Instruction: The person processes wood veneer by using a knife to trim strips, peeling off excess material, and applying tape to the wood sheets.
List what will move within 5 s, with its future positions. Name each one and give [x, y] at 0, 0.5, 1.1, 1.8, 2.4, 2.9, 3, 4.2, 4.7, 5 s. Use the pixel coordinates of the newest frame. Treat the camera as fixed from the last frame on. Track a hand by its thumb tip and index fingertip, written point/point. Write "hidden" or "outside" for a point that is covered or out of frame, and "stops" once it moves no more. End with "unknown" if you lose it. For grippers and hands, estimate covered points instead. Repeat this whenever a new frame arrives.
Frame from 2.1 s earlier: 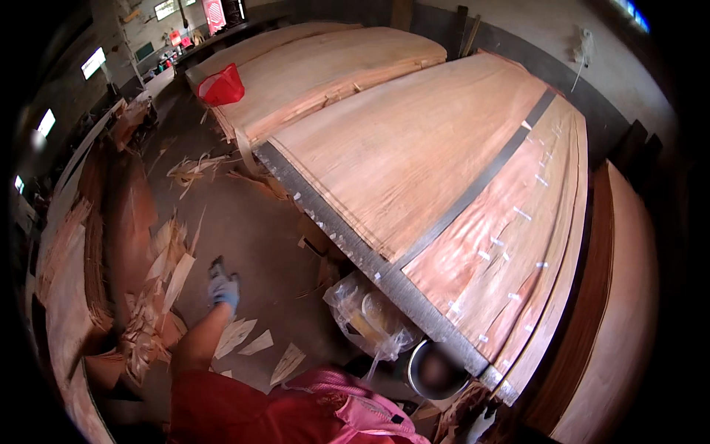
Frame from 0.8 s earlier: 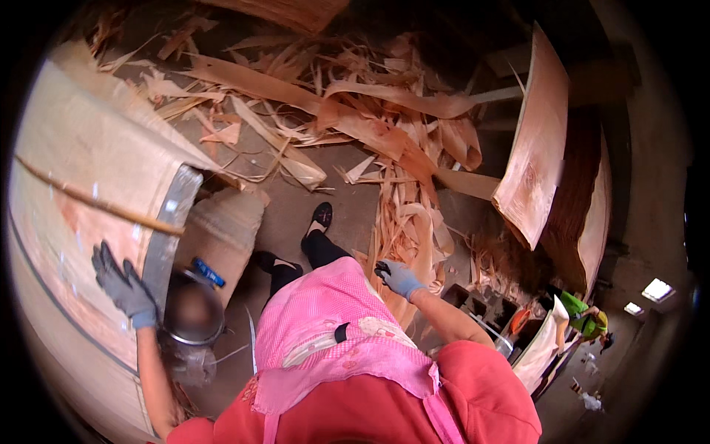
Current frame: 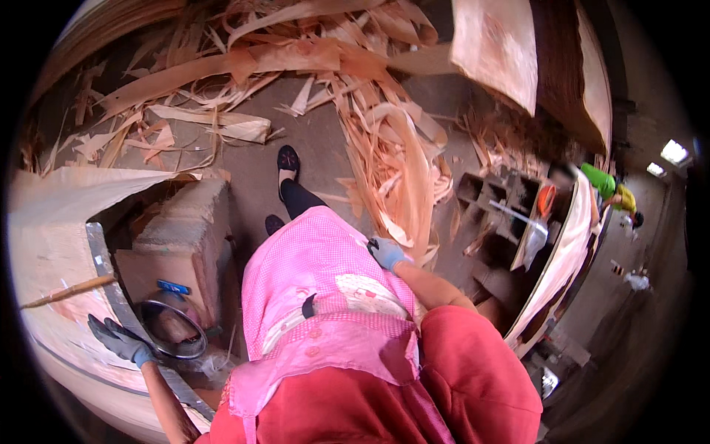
wide wood veneer strip: [404, 22] [404, 22] [404, 22] [404, 22] [404, 22] [428, 127] [430, 126] [373, 211] [331, 236] [336, 230]
left hand: [104, 319]/[89, 316] [87, 295]/[74, 294] [86, 294]/[71, 298] [176, 290]/[154, 273] [288, 215]/[282, 201] [273, 191]/[272, 175] [279, 185]/[275, 171] [394, 279]/[395, 275] [420, 293]/[419, 272] [427, 275]/[434, 258]
right hand: [368, 246]/[371, 245] [357, 294]/[358, 291] [367, 293]/[367, 289] [406, 256]/[407, 251] [445, 174]/[439, 174] [422, 155]/[425, 153] [423, 159]/[427, 157] [450, 267]/[444, 251] [413, 322]/[418, 307] [408, 328]/[428, 310]

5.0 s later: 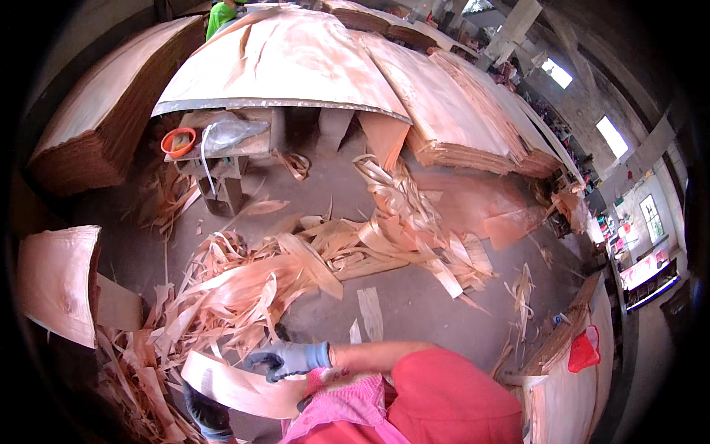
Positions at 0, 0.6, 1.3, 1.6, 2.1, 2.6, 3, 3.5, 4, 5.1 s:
wide wood veneer strip: [244, 391] [207, 376] [220, 382] [217, 394] [214, 439] outside outside outside outside hidden
left hand: [192, 390]/[188, 372] [179, 386]/[174, 369] [190, 390]/[183, 375] [180, 412]/[172, 393] outside outside outside outside unknown
right hand: [272, 380]/[246, 361] [239, 376]/[217, 355] [248, 385]/[241, 372] [260, 399]/[234, 380] [256, 390]/[239, 393] [179, 441]/[176, 443] outside outside outside unknown

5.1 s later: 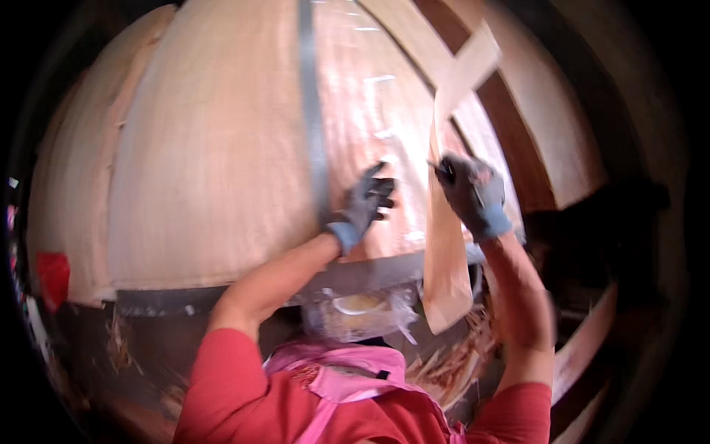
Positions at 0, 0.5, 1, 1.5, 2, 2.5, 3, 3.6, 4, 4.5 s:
wide wood veneer strip: [444, 183] [398, 207] [416, 227] [426, 225] [439, 204] [420, 159] [410, 146] [413, 166] [412, 162] [406, 171]
small black knife: [444, 170] hidden hidden hidden [458, 288] [461, 229] [446, 213] stops
left hand: [389, 186]/[389, 171] [389, 182]/[399, 182] [398, 130]/[413, 124] [418, 148]/[434, 143] [437, 104]/[447, 106] [385, 82]/[389, 87] [380, 68]/[365, 59] [384, 108]/[386, 85] [384, 104]/[391, 80] [384, 102]/[391, 79]
right hand: [443, 167]/[450, 167] [437, 223]/[429, 204] [460, 320]/[461, 309] [441, 351]/[443, 340] [443, 288]/[448, 277] [446, 233]/[444, 235] [432, 217]/[430, 217] stops

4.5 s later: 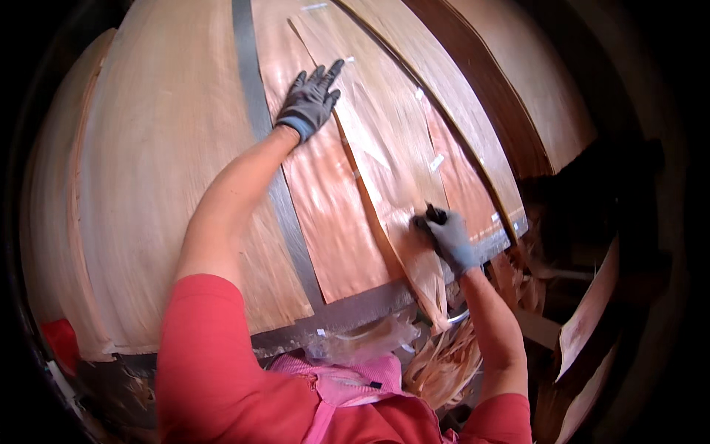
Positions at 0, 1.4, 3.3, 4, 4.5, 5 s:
small black knife: [435, 213] [351, 97] [375, 99] [366, 96] [407, 176] [415, 245]
left hand: [338, 92]/[340, 63] [334, 98]/[342, 67] [355, 117]/[340, 63] [353, 117]/[349, 75] stops
right hand: [419, 220]/[421, 221] [352, 111]/[360, 105] [391, 118]/[376, 96] [380, 108]/[359, 92] [420, 200]/[410, 165] [427, 267]/[424, 234]

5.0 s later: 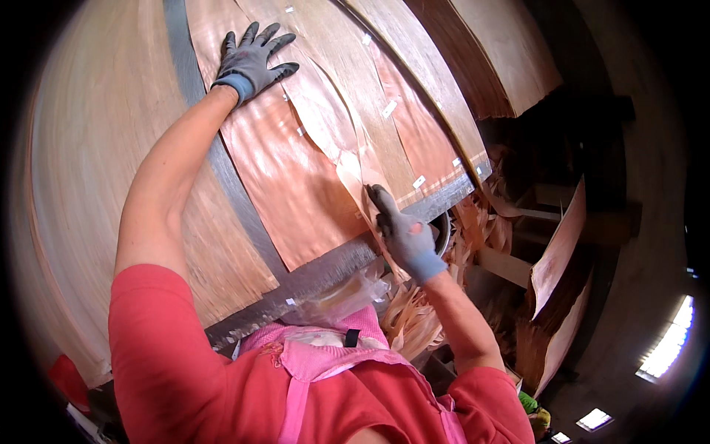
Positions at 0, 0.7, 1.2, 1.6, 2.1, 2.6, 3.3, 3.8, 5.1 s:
wide wood veneer strip: [336, 128] [336, 128] [331, 129] [336, 141] [338, 135] [347, 139] [345, 138] [448, 202] hidden
small black knife: [374, 198] [380, 171] [373, 166] [366, 192] [357, 184] [415, 234] [411, 126] hidden [346, 136]
left hand: [293, 65]/[292, 30] [287, 64]/[284, 23] [338, 150]/[335, 123] [333, 144]/[333, 127] [333, 141]/[332, 126] [334, 140]/[329, 127] [334, 146]/[329, 130] [331, 147]/[323, 131] [325, 141]/[332, 108]
right hand: [389, 220]/[382, 186] [372, 190]/[379, 175] [366, 182]/[377, 168] [364, 207]/[373, 192] [358, 208]/[363, 176] [415, 238]/[425, 214] [394, 127]/[396, 124] [503, 165]/[500, 161] [433, 145]/[422, 146]

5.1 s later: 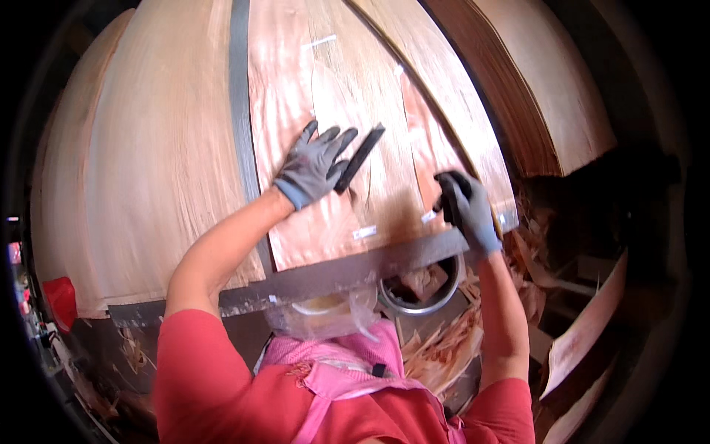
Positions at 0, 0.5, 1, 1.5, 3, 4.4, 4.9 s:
white tape strip: hidden hidden hidden hidden [312, 368] [287, 337] [198, 378]
left hand: [343, 161]/[353, 130] [349, 149]/[355, 124] [299, 301]/[293, 283] [241, 369]/[245, 359] [293, 352]/[301, 355] [269, 335]/[271, 330] [166, 362]/[165, 360]
right hand: [445, 179]/[436, 180] [438, 245]/[430, 241] [379, 308]/[370, 303] [354, 323]/[340, 314] [360, 347]/[347, 342] [352, 356]/[344, 350] [297, 350]/[281, 346]

